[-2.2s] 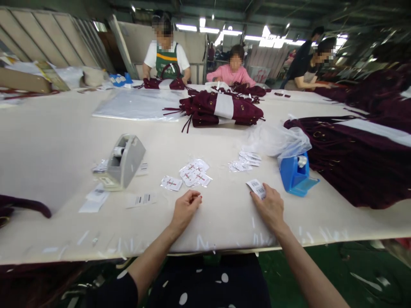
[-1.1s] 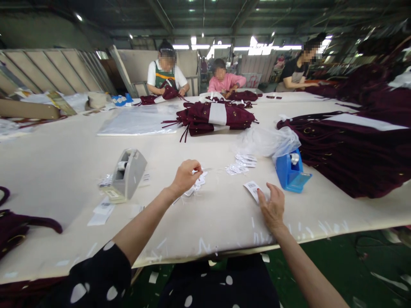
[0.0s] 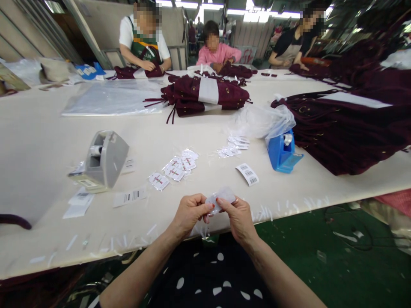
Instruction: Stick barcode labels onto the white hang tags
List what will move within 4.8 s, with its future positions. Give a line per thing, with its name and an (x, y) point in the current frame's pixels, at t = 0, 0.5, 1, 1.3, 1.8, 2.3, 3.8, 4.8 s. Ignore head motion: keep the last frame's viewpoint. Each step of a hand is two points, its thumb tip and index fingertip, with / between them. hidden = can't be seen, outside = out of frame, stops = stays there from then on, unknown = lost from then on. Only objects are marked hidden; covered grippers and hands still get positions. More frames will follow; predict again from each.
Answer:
barcode label strip: (247, 174) (247, 174) (247, 174) (247, 174) (247, 174) (247, 174) (241, 183) (229, 206)
left hand: (215, 205)/(209, 210) (215, 197)/(214, 202) (217, 198)/(216, 203) (216, 193)/(214, 197) (206, 198)/(203, 203) (194, 200)/(193, 195) (233, 193)/(233, 189) (232, 205)/(234, 209)
right hand: (220, 200)/(220, 205) (221, 199)/(220, 198) (222, 195)/(223, 200) (227, 195)/(224, 196) (230, 196)/(230, 201) (227, 198)/(227, 204) (239, 192)/(250, 177) (233, 205)/(228, 201)

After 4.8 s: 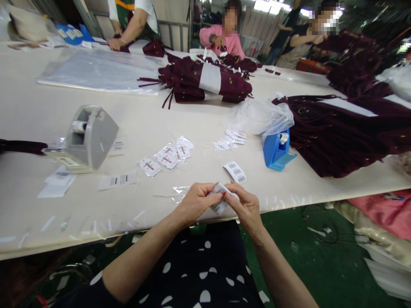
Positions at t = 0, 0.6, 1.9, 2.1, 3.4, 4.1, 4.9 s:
barcode label strip: (222, 197) (218, 200) (227, 183) stops
single barcode sticker: hidden hidden (235, 196) (226, 206) (207, 213) (208, 214) (196, 230)
left hand: (225, 196)/(226, 200) (223, 195)/(216, 204) (230, 185)/(229, 197) (239, 197)/(235, 199) (104, 231)/(105, 229) (101, 231)/(88, 220) (183, 222)/(183, 233)
right hand: (226, 196)/(221, 193) (225, 193)/(220, 199) (236, 196)/(245, 188) (232, 203)/(239, 189) (208, 213)/(211, 194) (210, 214)/(213, 197) (199, 228)/(206, 208)

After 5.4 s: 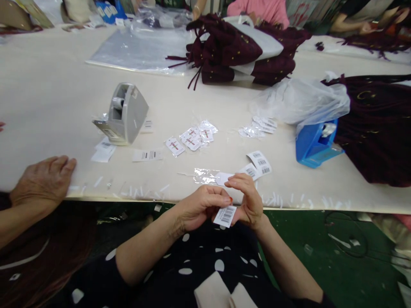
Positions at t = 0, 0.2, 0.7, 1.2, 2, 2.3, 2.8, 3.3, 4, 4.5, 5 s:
single barcode sticker: (225, 216) (229, 214) (227, 182) (237, 174) (228, 178) (230, 177) (229, 179) stops
left hand: (234, 202)/(227, 206) (235, 202)/(228, 204) (219, 181)/(221, 181) (214, 183)/(219, 180) (221, 178)/(220, 183) (224, 183)/(223, 187) (218, 184)/(223, 184) stops
right hand: (232, 224)/(231, 185) (235, 220)/(231, 186) (235, 189)/(235, 186) (242, 178)/(244, 179) (239, 184)/(238, 175) (233, 185)/(228, 184) (237, 178)/(236, 180) (233, 177)/(232, 179) (233, 178)/(232, 180) (231, 184)/(230, 178) (224, 195)/(223, 181)

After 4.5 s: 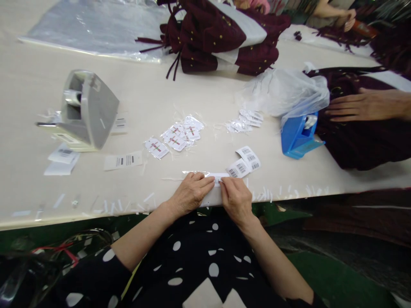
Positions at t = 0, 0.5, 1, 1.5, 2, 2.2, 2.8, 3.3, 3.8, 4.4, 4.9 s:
white hang tag in clear sleeve: (217, 179) (218, 179) (217, 180) (215, 179) (206, 178) (204, 181) (201, 182) (216, 184) (238, 154) (253, 123) (253, 123)
barcode label strip: (249, 158) (249, 158) (249, 158) (249, 158) (249, 158) (249, 158) (249, 158) (249, 158) (248, 157) (247, 156) (259, 157)
single barcode sticker: (218, 181) (219, 181) (219, 181) (217, 180) (209, 180) (207, 182) (204, 183) (220, 185) (242, 155) hidden hidden
left hand: (209, 188)/(215, 184) (208, 188)/(211, 185) (204, 185)/(203, 169) (207, 185)/(205, 173) (203, 184)/(201, 174) (197, 183)/(195, 175) (201, 185)/(197, 179) (219, 191)/(213, 183) (209, 165)/(204, 160) (202, 163)/(201, 159) (230, 161)/(231, 156)
right hand: (222, 185)/(221, 179) (216, 197)/(214, 183) (223, 195)/(224, 182) (224, 193)/(227, 182) (216, 194)/(215, 182) (216, 194)/(215, 182) (217, 193)/(218, 176) (223, 188)/(222, 183) (251, 151)/(249, 154) (257, 155)/(257, 152) (264, 161)/(264, 158)

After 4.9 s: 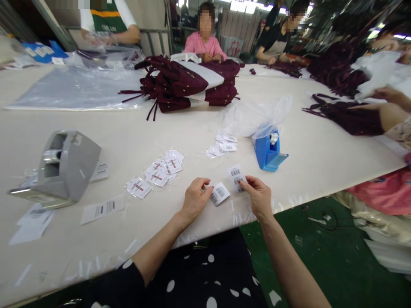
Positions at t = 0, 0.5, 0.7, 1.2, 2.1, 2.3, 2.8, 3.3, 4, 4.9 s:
white hang tag in clear sleeve: hidden hidden hidden hidden hidden hidden hidden (172, 156) (158, 162) (180, 189)
barcode label strip: (220, 193) (220, 193) (220, 193) (220, 193) (241, 183) (251, 185) (239, 192) (234, 193) (232, 196) (240, 189)
barcode label strip: (237, 179) (199, 208) (198, 210) (192, 212) (213, 190) (222, 179) stops
left hand: (211, 188)/(211, 183) (198, 201)/(191, 198) (196, 208)/(189, 198) (192, 208)/(184, 196) (216, 186)/(211, 177) (214, 172)/(207, 157) (177, 168)/(171, 156) (161, 146)/(160, 148) (152, 148)/(153, 150) (176, 199)/(176, 189)
right hand: (241, 183)/(242, 179) (207, 214)/(206, 206) (203, 215)/(202, 207) (200, 215)/(199, 213) (248, 186)/(247, 182) (258, 189)/(257, 185) (245, 196)/(244, 193) (243, 196)/(239, 194) (239, 200)/(239, 196) (247, 193)/(248, 189)

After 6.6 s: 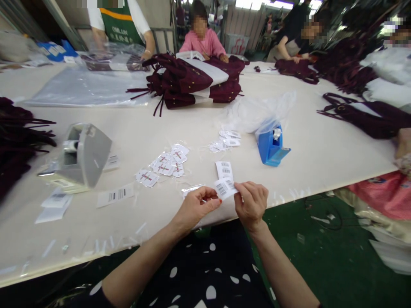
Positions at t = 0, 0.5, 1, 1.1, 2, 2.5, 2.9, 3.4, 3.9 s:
barcode label strip: (225, 188) (223, 201) (225, 194) (226, 192) (222, 203) (217, 204) (218, 206) (150, 215) (131, 208)
single barcode sticker: hidden hidden hidden hidden hidden hidden hidden (220, 208) (210, 213)
left hand: (219, 200)/(218, 197) (220, 205)/(218, 206) (222, 198)/(217, 201) (221, 195)/(217, 199) (219, 203)/(220, 209) (220, 205)/(221, 211) (217, 207)/(217, 214) (149, 213)/(149, 212) (170, 213)/(171, 217)
right hand: (240, 190)/(236, 185) (228, 203)/(227, 191) (228, 196)/(230, 199) (229, 195)/(228, 198) (220, 208)/(217, 193) (223, 204)/(216, 202) (224, 198)/(216, 200) (218, 217)/(224, 198) (210, 222)/(217, 202)

